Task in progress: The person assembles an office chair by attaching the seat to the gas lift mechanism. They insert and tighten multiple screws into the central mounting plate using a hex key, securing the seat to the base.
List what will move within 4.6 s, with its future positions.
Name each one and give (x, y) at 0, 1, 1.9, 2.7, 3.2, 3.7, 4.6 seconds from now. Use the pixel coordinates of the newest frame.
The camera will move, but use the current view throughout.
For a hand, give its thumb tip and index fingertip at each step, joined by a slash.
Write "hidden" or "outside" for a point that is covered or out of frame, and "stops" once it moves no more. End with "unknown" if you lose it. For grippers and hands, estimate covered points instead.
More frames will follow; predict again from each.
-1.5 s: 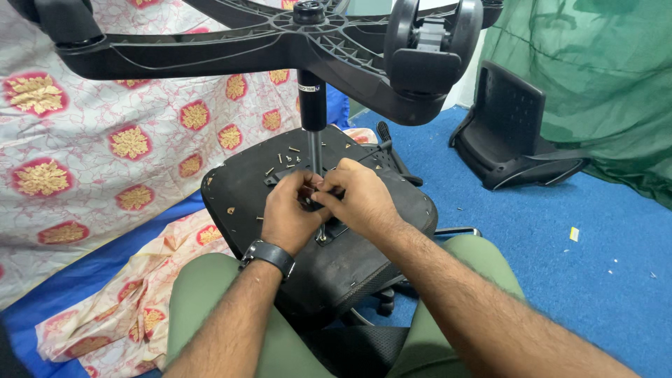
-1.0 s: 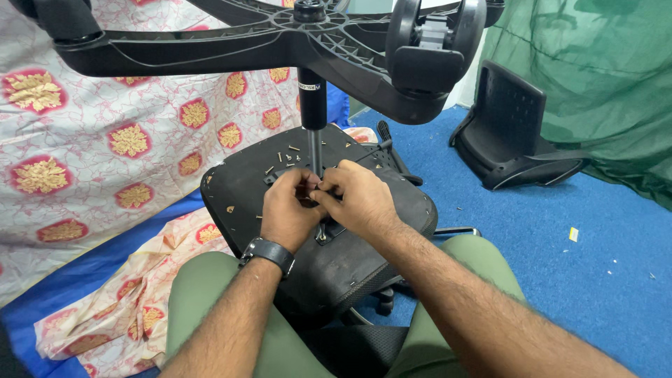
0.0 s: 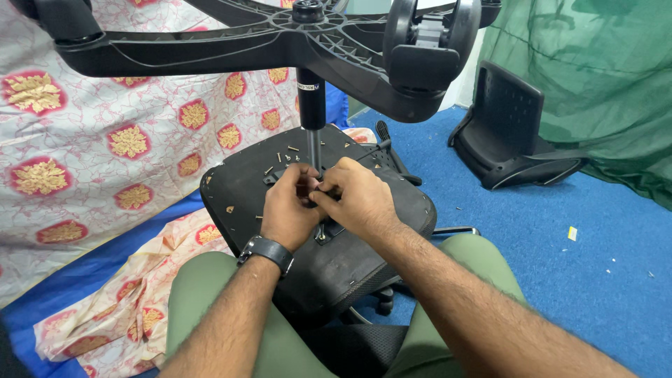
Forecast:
right hand: (317, 200)/(328, 195) (317, 199)/(327, 193) (314, 203)/(331, 201) (315, 201)/(324, 196) (314, 204)/(324, 199) (314, 205)/(326, 199) (314, 199)/(315, 187)

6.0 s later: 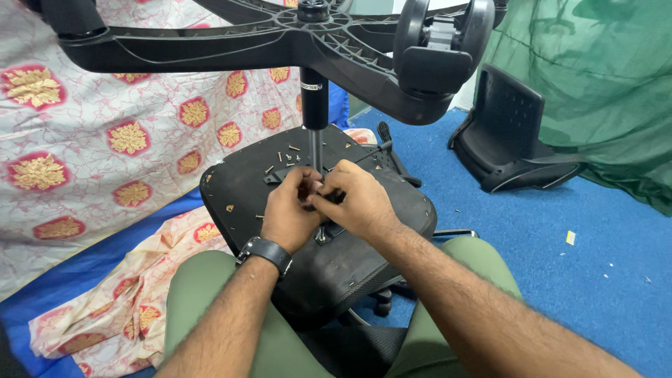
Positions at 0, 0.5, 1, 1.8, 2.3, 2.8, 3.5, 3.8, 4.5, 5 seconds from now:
left hand: (324, 203)/(315, 177) (326, 205)/(314, 179) (323, 206)/(317, 177) (324, 205)/(308, 178) (328, 204)/(318, 182) (324, 202)/(304, 175) (332, 209)/(323, 184) (327, 201)/(314, 191) (321, 208)/(310, 181) (326, 209)/(333, 181)
right hand: (314, 202)/(328, 196) (314, 202)/(329, 198) (313, 203)/(334, 201) (320, 199)/(325, 194) (313, 197)/(326, 192) (318, 200)/(320, 191) (318, 197)/(338, 193) (321, 204)/(323, 191) (312, 210)/(309, 190) (320, 199)/(337, 189)

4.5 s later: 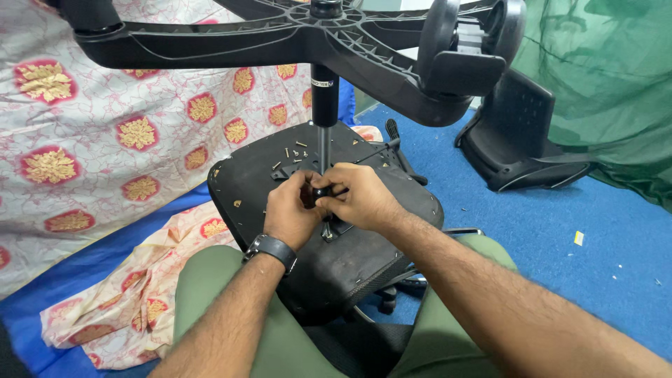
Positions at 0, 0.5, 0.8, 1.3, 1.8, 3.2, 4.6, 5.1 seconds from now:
black-handled screwdriver: (324, 197) (334, 194) (332, 192) (331, 195) (339, 194) (335, 185) (366, 207) (356, 201)
silver screw: (328, 235) (328, 235) (323, 233) (317, 229) (329, 225) (325, 213) hidden (346, 206)
left hand: (327, 204)/(317, 178) (332, 205)/(339, 178) (337, 199)/(330, 173) (338, 200)/(327, 173) (339, 202)/(344, 171) (345, 194)/(324, 182) (335, 231)/(333, 204) (325, 247)/(324, 227)
right hand: (318, 206)/(316, 186) (326, 195)/(343, 186) (323, 192)/(342, 186) (331, 203)/(322, 187) (330, 196)/(343, 183) (340, 194)/(330, 174) (341, 208)/(355, 206) (342, 210)/(355, 204)

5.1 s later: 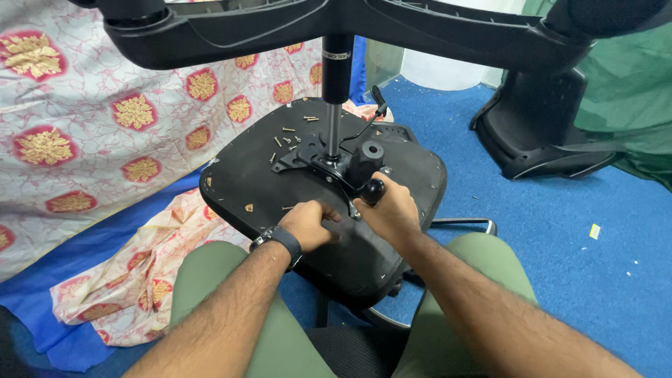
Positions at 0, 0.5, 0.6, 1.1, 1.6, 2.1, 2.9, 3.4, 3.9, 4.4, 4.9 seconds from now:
black-handled screwdriver: (372, 193) (389, 181) (390, 181) (407, 159) (396, 173) (384, 203) (389, 201) (381, 211) (358, 199) (342, 202) (343, 208)
black office chair seat with gas lift and wheeled base: (330, 170) (332, 171) (332, 171) (340, 187) (339, 183) (340, 177) (338, 176) (335, 178) (332, 172) stops
left hand: (337, 240)/(336, 219) (333, 241)/(330, 223) (330, 241)/(327, 224) (309, 255)/(305, 238) (303, 268)/(301, 245) (322, 272)/(324, 250) (337, 264)/(343, 252) (327, 241)/(325, 224) (327, 235)/(316, 215) (328, 236)/(319, 216) (328, 238)/(322, 216)
right hand: (356, 202)/(371, 195) (373, 190)/(386, 180) (375, 190)/(387, 180) (393, 175)/(403, 156) (387, 184)/(395, 183) (382, 215)/(386, 204) (387, 210)/(384, 196) (383, 220)/(378, 209) (341, 208)/(341, 209) (330, 212)/(330, 213) (330, 222)/(333, 218)

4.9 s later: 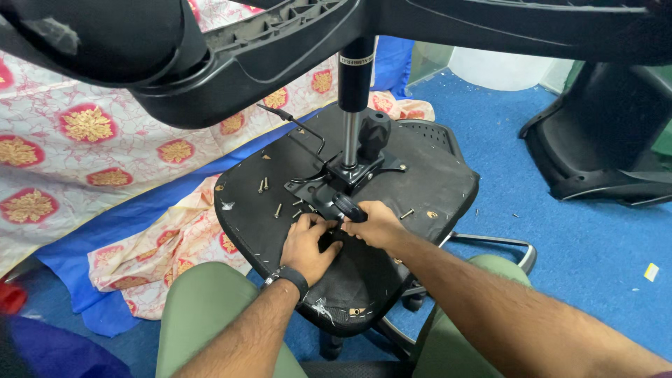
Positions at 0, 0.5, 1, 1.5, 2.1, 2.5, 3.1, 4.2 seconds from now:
black-handled screwdriver: (359, 215) (366, 205) (371, 175) (374, 185) (373, 185) (369, 188) (377, 191) (381, 193)
left hand: (339, 246)/(336, 222) (340, 245)/(341, 226) (340, 238)/(336, 220) (341, 233)/(336, 222) stops
right hand: (344, 229)/(348, 225) (356, 196)/(356, 198) (364, 178)/(385, 131) (362, 190)/(389, 151) (362, 191)/(388, 155) (358, 194)/(387, 160) (367, 196)/(398, 168) (369, 194)/(402, 169)

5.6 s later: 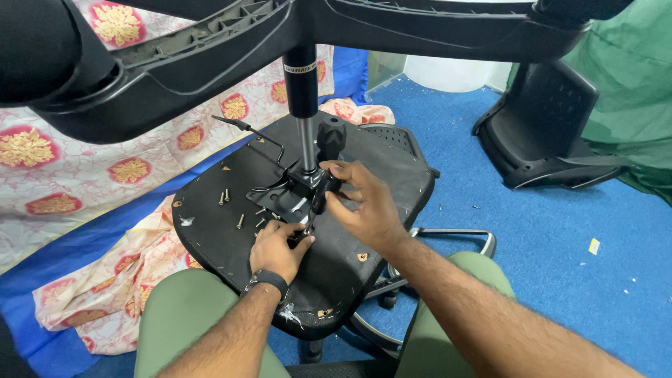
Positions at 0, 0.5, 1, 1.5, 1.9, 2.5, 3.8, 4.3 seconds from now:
left hand: (312, 240)/(301, 228) (311, 241)/(303, 228) (310, 241)/(303, 228) (310, 242)/(303, 228) (310, 244)/(300, 224) (331, 219)/(315, 189) (327, 206)/(329, 151) (338, 203)/(337, 173)
right hand: (326, 196)/(334, 175) (316, 192)/(326, 174) (315, 189)/(329, 175) (318, 187)/(331, 174) (318, 187)/(328, 174) (311, 184)/(337, 181) (327, 198)/(331, 186) (317, 194)/(333, 188)

